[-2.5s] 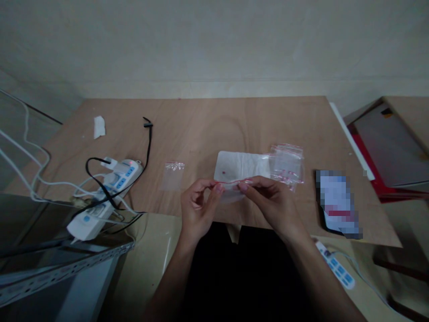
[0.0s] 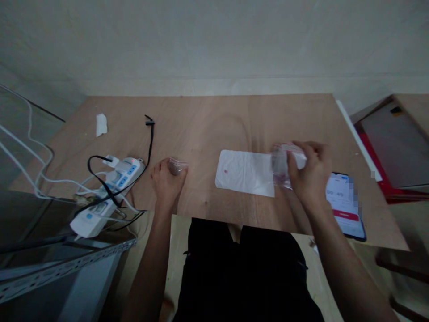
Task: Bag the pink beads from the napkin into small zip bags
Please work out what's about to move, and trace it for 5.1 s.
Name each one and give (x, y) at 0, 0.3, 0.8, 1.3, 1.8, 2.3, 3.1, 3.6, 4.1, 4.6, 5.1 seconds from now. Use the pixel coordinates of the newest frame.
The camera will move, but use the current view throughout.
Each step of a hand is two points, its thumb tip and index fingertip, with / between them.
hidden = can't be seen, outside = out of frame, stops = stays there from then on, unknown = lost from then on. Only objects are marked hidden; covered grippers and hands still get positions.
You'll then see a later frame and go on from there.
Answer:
small clear zip bag: (176, 167) (181, 168) (187, 170) (204, 174) (222, 177) (233, 183) (236, 190) (271, 193) (292, 161) hidden hidden
stack of clear zip bags: (283, 169) (283, 169) (283, 169) (283, 169) (283, 169) (283, 169) (283, 169) (283, 169) (283, 169) (297, 165) (269, 173)
single pink bead: (226, 171) (226, 171) (223, 171) (214, 170) hidden hidden hidden hidden hidden hidden hidden
left hand: (185, 168)/(172, 159) (189, 169)/(179, 159) (193, 171)/(186, 161) (212, 174)/(202, 162) (226, 177)/(216, 160) (225, 174)/(222, 176) (238, 180)/(237, 182) (241, 182)/(247, 188) (222, 175)/(226, 180) (217, 176)/(221, 180) (213, 181)/(204, 159)
right hand: (284, 155)/(287, 144) (229, 170)/(224, 169) (226, 170)/(222, 169) (217, 168)/(212, 169) (225, 176)/(225, 179) (241, 175)/(246, 171) (237, 181)/(238, 182) (270, 175)/(274, 177) (286, 164)/(307, 147) (303, 162)/(304, 156) (267, 158)/(280, 148)

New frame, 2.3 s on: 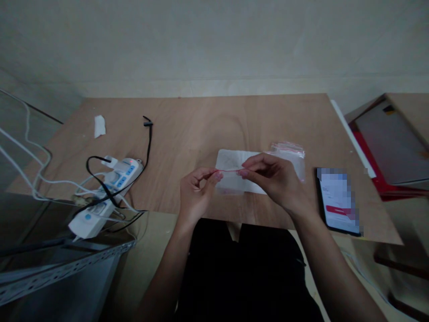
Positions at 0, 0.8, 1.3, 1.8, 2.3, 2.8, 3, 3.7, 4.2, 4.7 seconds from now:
small clear zip bag: (230, 181) (234, 188) (268, 189) (289, 159) hidden hidden hidden hidden hidden hidden
stack of clear zip bags: (288, 158) (288, 158) (288, 158) (288, 158) (292, 162) (258, 167) (218, 189) (166, 173) (168, 172) (163, 173)
small clear zip bag: hidden hidden hidden hidden hidden hidden (282, 166) (282, 166) (279, 165) (191, 168)
small cluster of pink beads: hidden hidden hidden hidden hidden hidden (289, 177) hidden hidden (201, 177)
left hand: (222, 173)/(220, 175) (235, 178)/(234, 180) (238, 179)/(244, 186) (220, 173)/(224, 178) (215, 174)/(219, 179) (211, 179)/(202, 158) (208, 186)/(206, 159) (168, 168)/(165, 166) (162, 172)/(138, 165) (157, 174)/(161, 174)
right hand: (238, 173)/(243, 169) (234, 179)/(235, 180) (266, 173)/(270, 175) (283, 162)/(303, 145) (299, 161)/(301, 155) (263, 156)/(276, 147) (220, 178)/(228, 163) (272, 151)/(269, 142) (283, 155)/(284, 158) (199, 162)/(203, 162)

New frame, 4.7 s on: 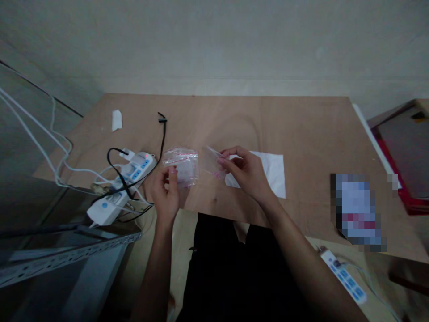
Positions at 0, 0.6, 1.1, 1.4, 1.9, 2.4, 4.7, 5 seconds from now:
small clear zip bag: (214, 163) (214, 171) (219, 173) (215, 173) (218, 174) (222, 183) hidden (269, 179)
small cluster of pink beads: (219, 174) (202, 179) hidden hidden hidden hidden hidden hidden
left hand: (173, 168)/(176, 168) (204, 175)/(197, 172) (217, 169)/(217, 170) (223, 177)/(217, 177) (225, 174)/(224, 183) (222, 174)/(223, 189) unknown
right hand: (217, 158)/(220, 159) (219, 171)/(225, 160) (223, 181)/(214, 169) (219, 183)/(213, 177) (227, 179)/(218, 181) (224, 185)/(218, 189) unknown

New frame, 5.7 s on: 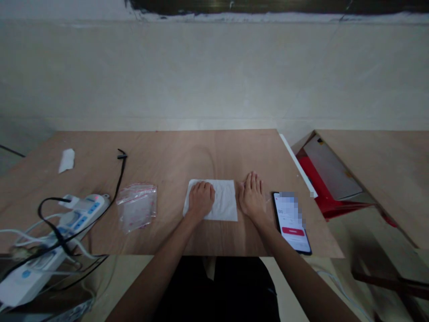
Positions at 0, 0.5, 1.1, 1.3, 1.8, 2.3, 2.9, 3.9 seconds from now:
small clear zip bag: hidden hidden (244, 186) (243, 186) (252, 191) stops
small clear zip bag: hidden hidden hidden hidden (157, 209) (196, 207) (202, 205) (203, 206)
left hand: (211, 187)/(212, 192) (211, 187)/(211, 192) (149, 201)/(121, 201) (147, 205)/(125, 203) (167, 209)/(151, 193) (198, 207)/(191, 200) (206, 200)/(206, 203) (203, 203)/(202, 204)
right hand: (243, 185)/(250, 175) (243, 185)/(251, 175) (242, 187)/(247, 176) (242, 187)/(246, 178) (204, 191)/(200, 187) (205, 201)/(199, 201) (209, 208)/(201, 202) (208, 210)/(206, 210)

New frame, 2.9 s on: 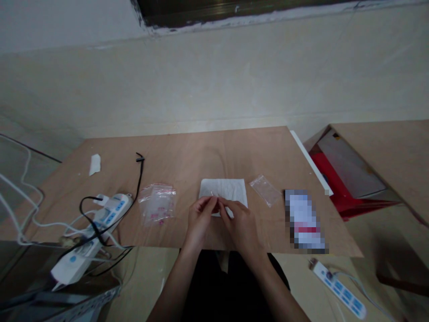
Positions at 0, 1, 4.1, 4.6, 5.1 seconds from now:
small clear zip bag: (214, 202) (216, 203) hidden (225, 216) (227, 204)
right hand: (221, 205)/(214, 199) (221, 206)/(218, 207) (198, 206)/(203, 211) (220, 220)/(196, 204) (220, 206)/(218, 178)

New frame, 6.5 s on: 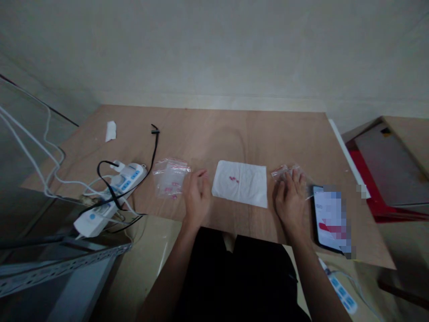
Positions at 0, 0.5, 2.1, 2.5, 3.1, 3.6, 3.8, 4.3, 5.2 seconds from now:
small clear zip bag: hidden hidden (246, 188) (246, 193) (238, 192) (242, 201) (241, 202) (248, 212) hidden
left hand: (207, 176)/(208, 172) (188, 177)/(173, 170) unknown
right hand: (282, 184)/(284, 171) (252, 188)/(250, 178) (256, 192)/(251, 186) (253, 195)/(246, 186) (243, 203)/(237, 191) (244, 201)/(234, 207) (247, 200)/(242, 207) (240, 242)/(239, 191) (241, 189)/(239, 197)

